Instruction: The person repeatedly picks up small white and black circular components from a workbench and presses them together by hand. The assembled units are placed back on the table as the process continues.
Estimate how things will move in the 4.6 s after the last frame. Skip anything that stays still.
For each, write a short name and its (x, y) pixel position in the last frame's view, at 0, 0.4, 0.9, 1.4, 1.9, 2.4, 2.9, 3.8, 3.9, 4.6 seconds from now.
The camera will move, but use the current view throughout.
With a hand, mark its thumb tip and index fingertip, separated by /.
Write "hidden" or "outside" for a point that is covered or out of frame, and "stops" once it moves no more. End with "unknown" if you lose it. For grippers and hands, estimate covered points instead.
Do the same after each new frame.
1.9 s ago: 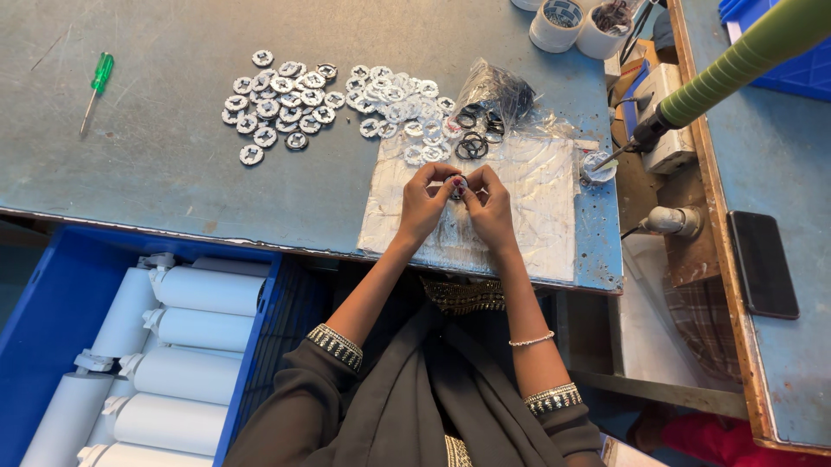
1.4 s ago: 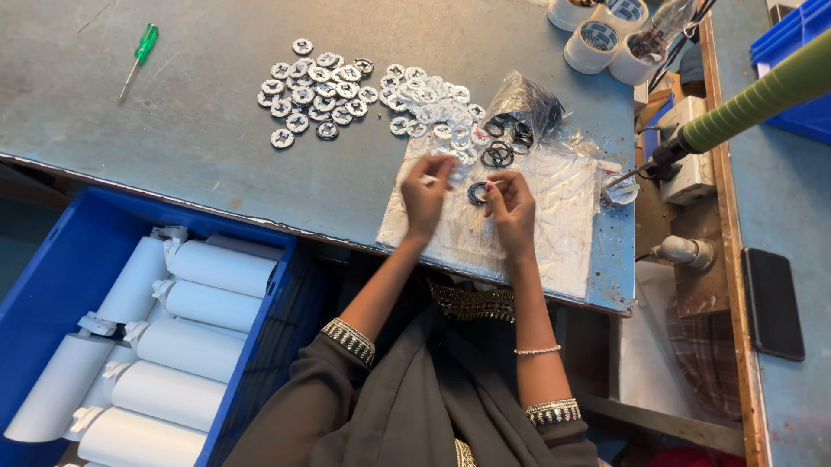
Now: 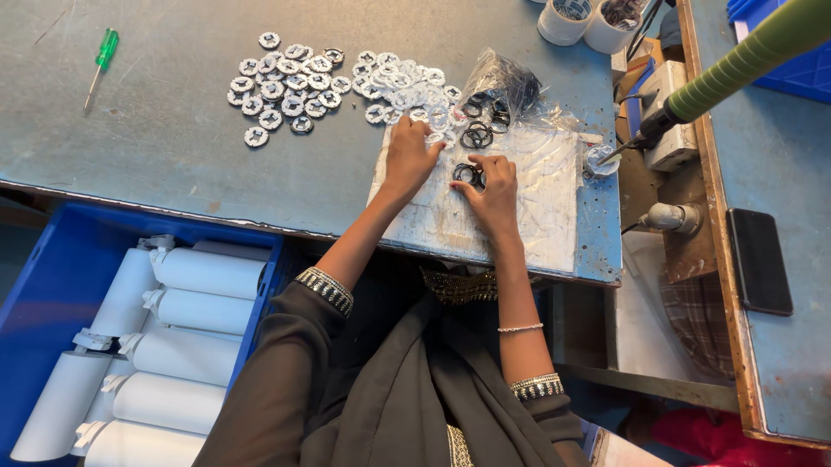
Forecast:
white plastic disc: hidden hidden (473, 155) (467, 166) (474, 175) (498, 161) (501, 169) (481, 170) (477, 174) (473, 175)
black ring: (466, 173) (467, 174) (486, 159) (471, 164) (473, 174) stops
left hand: (443, 145)/(427, 134) (432, 129)/(428, 134) (460, 156)/(476, 158) (454, 166)/(464, 169) (463, 172)/(480, 171) (455, 167)/(470, 159) (454, 166)/(468, 162) (463, 176)/(476, 161) stops
right hand: (449, 185)/(470, 159) (447, 185)/(471, 167) (489, 172)/(493, 152) (468, 174)/(473, 154) (492, 163)/(484, 163) (508, 162)/(509, 146) (503, 169)/(504, 154) (488, 169)/(492, 163) (484, 172)/(488, 166) (478, 172)/(484, 169)

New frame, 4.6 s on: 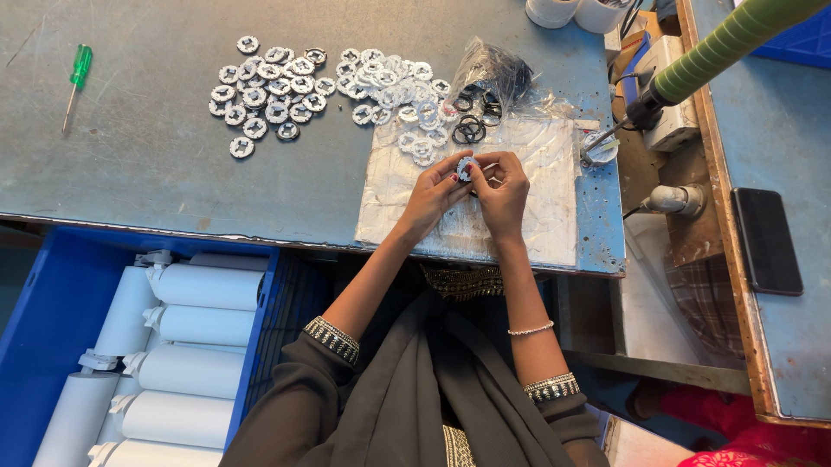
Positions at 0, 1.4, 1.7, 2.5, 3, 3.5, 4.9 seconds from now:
white plastic disc: (465, 169) (453, 172) (452, 170) (453, 170) (448, 167) (459, 174) (461, 168)
left hand: (459, 174)/(469, 154) (448, 170)/(459, 157) (448, 167)/(459, 155) (448, 164)/(461, 157) (438, 162)/(451, 156) (453, 170)/(457, 160) (455, 171)/(452, 164)
right hand: (470, 165)/(476, 162) (459, 170)/(464, 167) (462, 168)/(465, 166) (460, 168)/(464, 166) (453, 174)/(457, 166) (463, 170)/(466, 171) (469, 167)/(468, 164)

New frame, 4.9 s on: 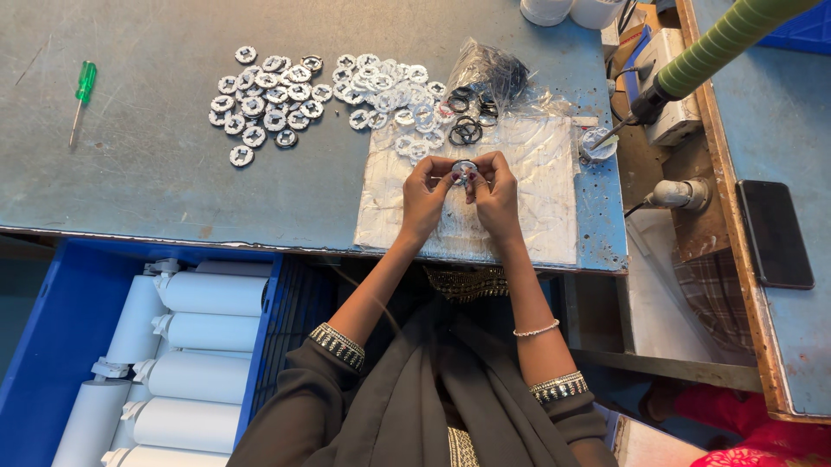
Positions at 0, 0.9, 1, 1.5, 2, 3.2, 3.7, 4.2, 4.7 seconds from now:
white plastic disc: (464, 171) (426, 162) (379, 139) (254, 75) hidden hidden hidden hidden hidden
black ring: (464, 170) (426, 162) (379, 139) (254, 75) hidden hidden hidden hidden hidden
white plastic disc: hidden hidden hidden hidden (424, 146) (470, 159) (451, 187) (452, 189) (459, 179)
black ring: hidden (454, 172) (454, 172) (454, 172) (458, 171) (450, 177) (436, 171) stops
left hand: (458, 174)/(454, 167) (433, 155)/(433, 151) (379, 135)/(381, 127) (288, 68)/(256, 51) (437, 161)/(422, 137) (424, 140)/(475, 144) (404, 140)/(446, 120) (431, 153)/(444, 122) (432, 158)/(430, 122)
right hand: (471, 170)/(470, 167) (468, 163)/(473, 150) (476, 157)/(480, 145) (477, 165)/(475, 161) (448, 184)/(460, 158) (470, 171)/(475, 146) (457, 182)/(456, 171) (456, 184)/(445, 174) (465, 174)/(452, 165)

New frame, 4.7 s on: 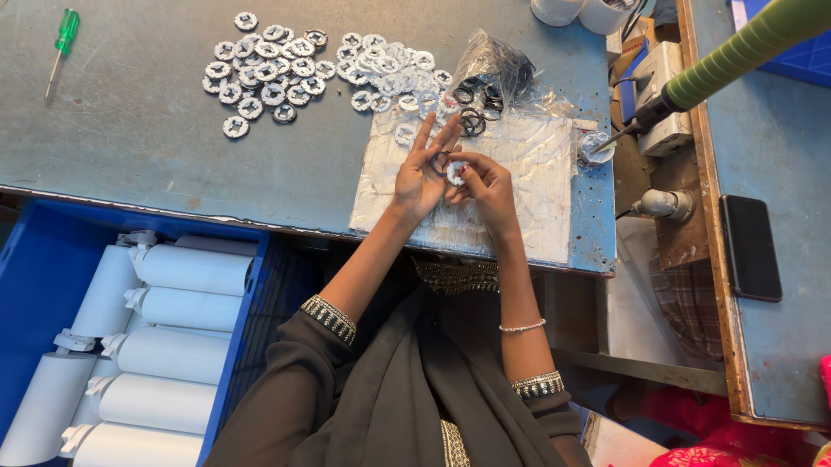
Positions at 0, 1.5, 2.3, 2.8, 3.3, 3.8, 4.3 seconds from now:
black ring: (441, 162) (459, 171) (458, 171) (460, 175) (463, 171) stops
left hand: (432, 148)/(433, 112) (453, 147)/(481, 138) (452, 148)/(481, 143) (452, 166)/(482, 148) (458, 151)/(482, 151) (446, 147)/(473, 138) (449, 148)/(477, 140)
right hand: (464, 167)/(452, 158) (465, 166)/(465, 158) (461, 166)/(468, 162) (464, 164)/(467, 157) (471, 160)/(476, 152) (458, 167)/(468, 161) (460, 164)/(469, 163)

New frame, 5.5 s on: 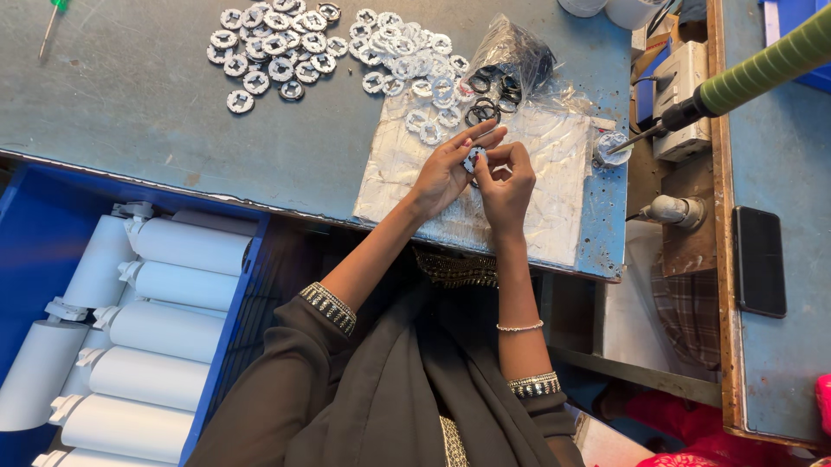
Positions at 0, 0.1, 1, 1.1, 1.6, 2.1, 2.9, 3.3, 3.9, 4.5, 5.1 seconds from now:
white plastic disc: (475, 160) (474, 158) (477, 154) (482, 151) (484, 158) (481, 146) (484, 158) (492, 150) (484, 156) (265, 39) (204, 22)
black ring: (474, 160) (473, 158) (475, 154) (481, 150) (484, 157) (481, 144) (484, 157) (493, 149) (484, 155) (265, 39) (204, 23)
left hand: (468, 138)/(492, 122) (468, 136)/(493, 122) (483, 150)/(482, 106) (486, 153)/(486, 114) (477, 155)/(476, 151) (475, 143)/(476, 136) (478, 153)/(475, 152) (484, 152)/(481, 142) (475, 152)/(476, 149) (279, 10)/(270, 10) (392, 83)/(365, 62)
right hand: (478, 153)/(488, 159) (479, 153)/(490, 157) (480, 152)/(484, 150) (488, 151)/(492, 149) (492, 156)/(491, 155) (487, 149)/(487, 148) (491, 152)/(490, 152) (497, 147)/(496, 145) (489, 155)/(493, 156) (498, 142)/(494, 148) (478, 154)/(483, 150)

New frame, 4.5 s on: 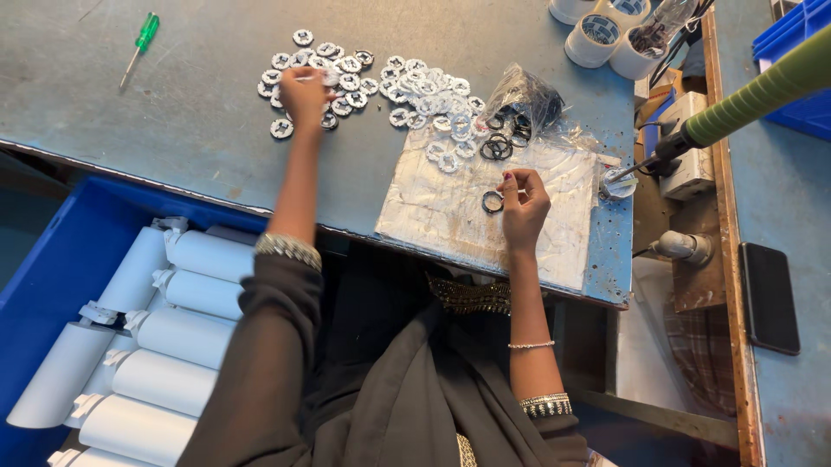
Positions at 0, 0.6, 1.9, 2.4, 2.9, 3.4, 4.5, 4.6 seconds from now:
white plastic disc: (309, 78) (260, 63) (260, 63) (260, 63) (260, 63) (260, 63) hidden hidden
black ring: (309, 78) (260, 64) (260, 64) (260, 64) (260, 64) (260, 64) hidden hidden
black ring: (492, 201) (492, 201) (492, 201) (489, 198) (480, 185) (483, 193) hidden hidden
white plastic disc: (399, 118) (400, 117) (523, 185) (534, 185) (492, 190) (487, 192) (476, 193) (472, 194)
left hand: (323, 55)/(315, 55) (415, 118)/(392, 100) (490, 193)/(482, 168) (497, 212)/(489, 185) (472, 183)/(484, 170) (473, 188)/(490, 177) (468, 198)/(475, 177) (464, 198)/(470, 177)
right hand: (509, 173)/(504, 179) (490, 183)/(494, 180) (531, 181)/(525, 181) (535, 183)/(538, 172) (499, 187)/(502, 180) (496, 191)/(499, 181) (479, 194)/(483, 183) (480, 197)/(482, 187)

